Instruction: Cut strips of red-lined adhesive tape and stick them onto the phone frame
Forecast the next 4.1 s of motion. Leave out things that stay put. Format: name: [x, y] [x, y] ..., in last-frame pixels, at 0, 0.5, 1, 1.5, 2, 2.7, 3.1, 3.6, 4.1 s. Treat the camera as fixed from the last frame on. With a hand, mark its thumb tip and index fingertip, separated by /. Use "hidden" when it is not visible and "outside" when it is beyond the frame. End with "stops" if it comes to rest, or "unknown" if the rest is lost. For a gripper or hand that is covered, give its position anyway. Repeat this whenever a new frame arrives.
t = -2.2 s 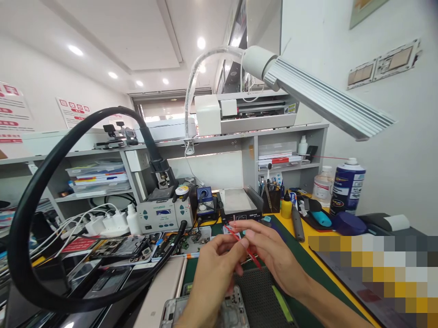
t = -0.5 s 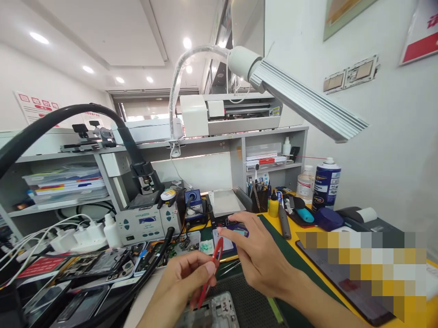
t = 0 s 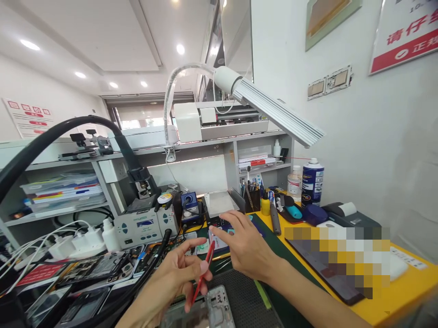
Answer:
red adhesive tape roll: [203, 272] [198, 275] [192, 276] [195, 282] [196, 283] [202, 280] stops
black-handled scissors: hidden [255, 258] [257, 259] [272, 294] [265, 297] [267, 302] [269, 305] [269, 307] [269, 309]
left hand: [212, 259]/[208, 243] [205, 265]/[207, 242] [198, 275]/[203, 243] [200, 292]/[207, 248] [202, 297]/[208, 251] [205, 307]/[210, 254] [203, 310]/[211, 256] [203, 310]/[212, 261] [203, 316]/[212, 262]
right hand: [232, 241]/[212, 229] [250, 236]/[253, 233] [259, 264]/[269, 268] [266, 315]/[284, 309] [264, 323]/[281, 313] outside/[284, 319] outside/[285, 324] outside/[287, 327] outside/[289, 327]

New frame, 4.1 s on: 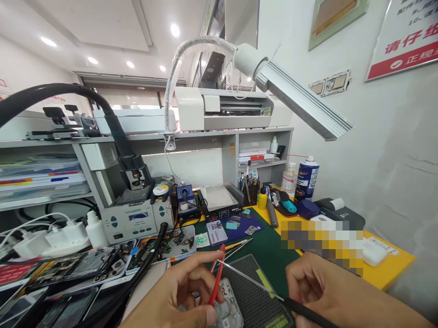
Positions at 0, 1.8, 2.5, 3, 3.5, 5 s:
red adhesive tape roll: [218, 276] [217, 272] [217, 274] [217, 273] [213, 267] [238, 244]
black-handled scissors: [281, 299] hidden [276, 317] [276, 317] [287, 304] [296, 246]
left hand: [220, 312]/[222, 256] [224, 310]/[224, 255] [222, 308]/[224, 258] [223, 304]/[226, 257] [222, 292]/[221, 255] [238, 281]/[232, 285]

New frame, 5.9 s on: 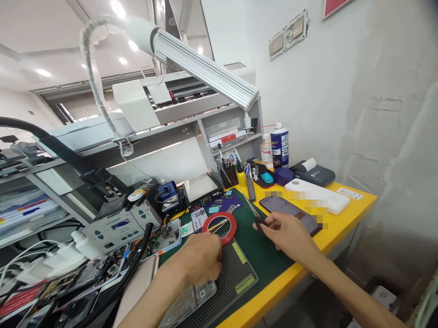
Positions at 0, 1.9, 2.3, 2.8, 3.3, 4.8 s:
black-handled scissors: [257, 218] hidden hidden [228, 231] stops
left hand: [226, 268]/[218, 266] [160, 248]/[157, 256] [162, 258]/[162, 261] [166, 261]/[164, 266] [169, 260]/[167, 266] [171, 259]/[175, 259]

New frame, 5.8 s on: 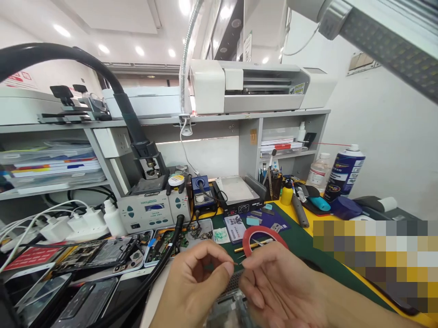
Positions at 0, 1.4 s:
black-handled scissors: [310, 264] [267, 281]
left hand: [238, 260]/[232, 271] [216, 247]/[218, 260]
right hand: [249, 262]/[254, 299] [261, 321]/[268, 286]

